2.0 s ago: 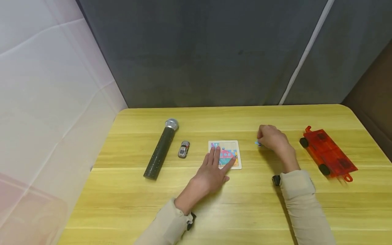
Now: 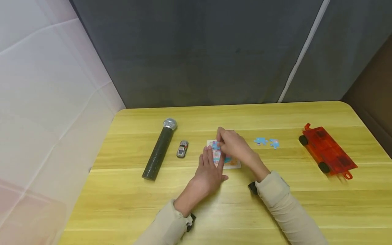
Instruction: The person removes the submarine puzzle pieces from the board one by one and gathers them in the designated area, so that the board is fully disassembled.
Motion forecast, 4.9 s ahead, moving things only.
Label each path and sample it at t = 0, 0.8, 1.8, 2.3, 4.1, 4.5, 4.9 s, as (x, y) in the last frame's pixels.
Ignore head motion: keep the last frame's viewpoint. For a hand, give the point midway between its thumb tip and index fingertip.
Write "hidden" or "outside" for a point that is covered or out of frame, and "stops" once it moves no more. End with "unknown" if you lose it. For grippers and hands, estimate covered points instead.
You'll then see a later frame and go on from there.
blue and purple puzzle piece: (216, 146) (246, 142) hidden hidden (246, 141) stops
blue and pink puzzle piece: (232, 154) (232, 154) (232, 154) (232, 154) (277, 153) stops
right hand: (210, 143) (237, 138) (225, 155) (224, 153) (270, 150) (253, 148) (217, 151)

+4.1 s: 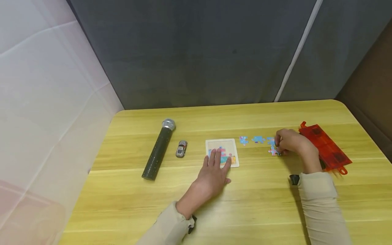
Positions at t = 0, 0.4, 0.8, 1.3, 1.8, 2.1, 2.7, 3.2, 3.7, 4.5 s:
pink submarine puzzle piece: (222, 152) (222, 152) (222, 152) (222, 153) (222, 152) (234, 153) (262, 153) stops
right hand: (268, 148) (251, 147) (215, 150) (213, 149) (213, 147) (223, 148) (251, 148) (223, 146) (208, 152) (207, 150)

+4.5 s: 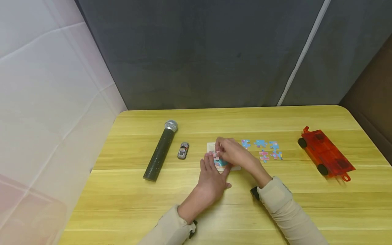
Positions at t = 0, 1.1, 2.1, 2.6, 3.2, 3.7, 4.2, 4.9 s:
pink and light blue puzzle piece: (216, 156) (248, 155) hidden hidden (249, 155) stops
orange puzzle piece: (235, 164) (235, 164) (234, 164) (236, 163) (282, 170) stops
right hand: (209, 152) (238, 151) (225, 161) (231, 161) (276, 165) (241, 158) (218, 162) (217, 160)

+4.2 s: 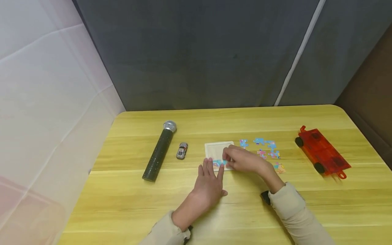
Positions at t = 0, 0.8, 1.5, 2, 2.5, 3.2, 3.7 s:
turquoise puzzle piece: (222, 163) (222, 163) (263, 169) (266, 167) (264, 168) (268, 167) (268, 167)
right hand: (217, 162) (216, 159) (253, 164) (259, 160) (255, 160) (209, 161) (207, 161)

